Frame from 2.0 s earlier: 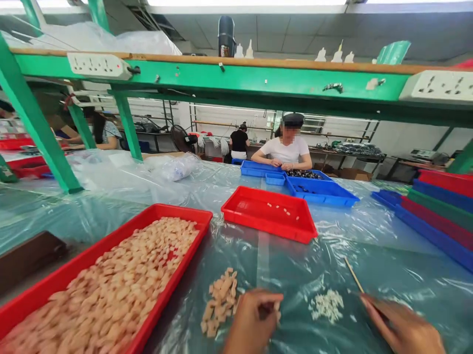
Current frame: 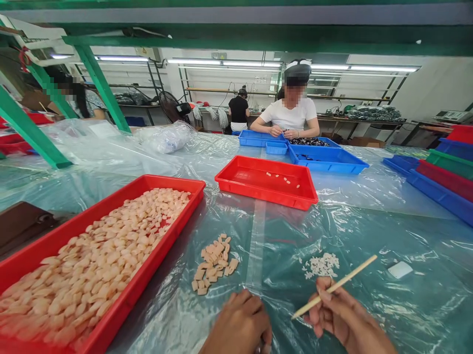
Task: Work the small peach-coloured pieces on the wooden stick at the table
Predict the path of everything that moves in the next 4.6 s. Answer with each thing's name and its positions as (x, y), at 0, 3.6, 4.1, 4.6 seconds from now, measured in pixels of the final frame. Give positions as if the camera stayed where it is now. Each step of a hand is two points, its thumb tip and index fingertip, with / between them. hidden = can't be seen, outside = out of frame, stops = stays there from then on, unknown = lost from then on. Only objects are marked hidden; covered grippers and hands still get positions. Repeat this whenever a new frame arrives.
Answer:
wooden stick: (334, 287) hidden hidden (319, 327)
handful of peach-coloured pieces: (211, 271) (234, 289) (225, 289) (253, 303)
left hand: outside/(268, 353) (244, 280)/(249, 275) (235, 270)/(235, 278) (267, 320)/(270, 321)

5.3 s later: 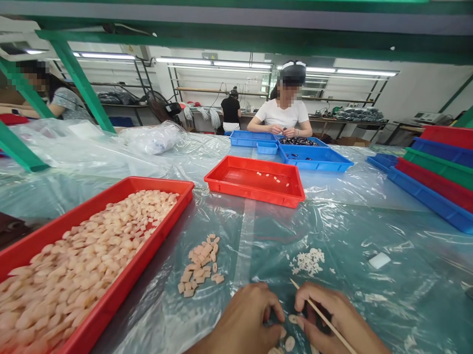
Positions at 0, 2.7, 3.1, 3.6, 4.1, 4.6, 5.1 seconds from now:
wooden stick: (324, 319) (342, 319) (310, 325) (347, 332) (419, 296) (370, 239) (398, 254)
small white plastic strip: (379, 261) (379, 261) (379, 261) (379, 261) (379, 261) (376, 261) (315, 255)
handful of peach-coloured pieces: hidden hidden hidden hidden hidden (267, 287) (258, 282)
left hand: (276, 334)/(287, 330) (277, 321)/(286, 322) (278, 326)/(287, 323) (284, 347)/(294, 345) (269, 298)/(275, 308) (267, 291)/(277, 292) (279, 288)/(279, 273)
right hand: (302, 318)/(301, 320) (296, 306)/(285, 306) (299, 310)/(298, 319) (308, 305)/(331, 327) (388, 259)/(382, 261) (371, 249)/(383, 265) (319, 251)/(319, 244)

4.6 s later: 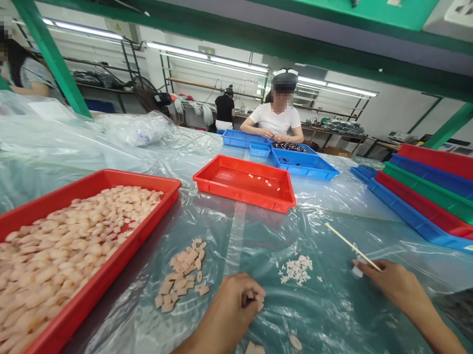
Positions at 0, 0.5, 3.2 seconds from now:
wooden stick: (354, 248) (387, 267) (314, 332)
small white plastic strip: (358, 269) (306, 265) (360, 285)
handful of peach-coloured pieces: (255, 299) (246, 294) hidden
left hand: (255, 303)/(265, 304) (268, 302)/(268, 284) (258, 322)/(269, 275)
right hand: (354, 258)/(365, 274) (311, 262)/(310, 253) (270, 308)/(266, 315)

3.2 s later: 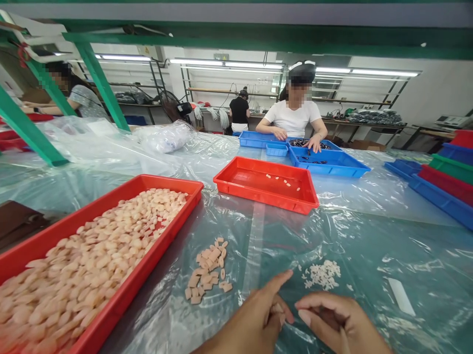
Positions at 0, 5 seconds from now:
wooden stick: (344, 341) (370, 275)
left hand: (282, 322)/(291, 276) (278, 275)/(276, 290)
right hand: (294, 309)/(290, 316) (315, 289)/(307, 307)

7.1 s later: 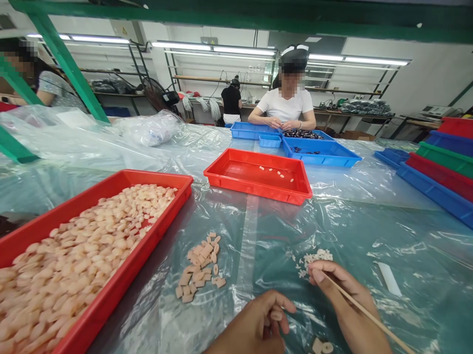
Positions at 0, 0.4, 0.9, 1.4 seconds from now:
wooden stick: (367, 313) (383, 283) (358, 280) (355, 284)
small peach-coloured oval piece: (276, 315) (277, 319) (278, 326) (282, 322)
left hand: (288, 353)/(295, 315) (288, 321)/(292, 321) (282, 349)/(293, 322) (268, 324)/(284, 326)
right hand: (314, 269)/(308, 272) (312, 281)/(303, 295) (296, 296)/(302, 330) (289, 301)/(299, 334)

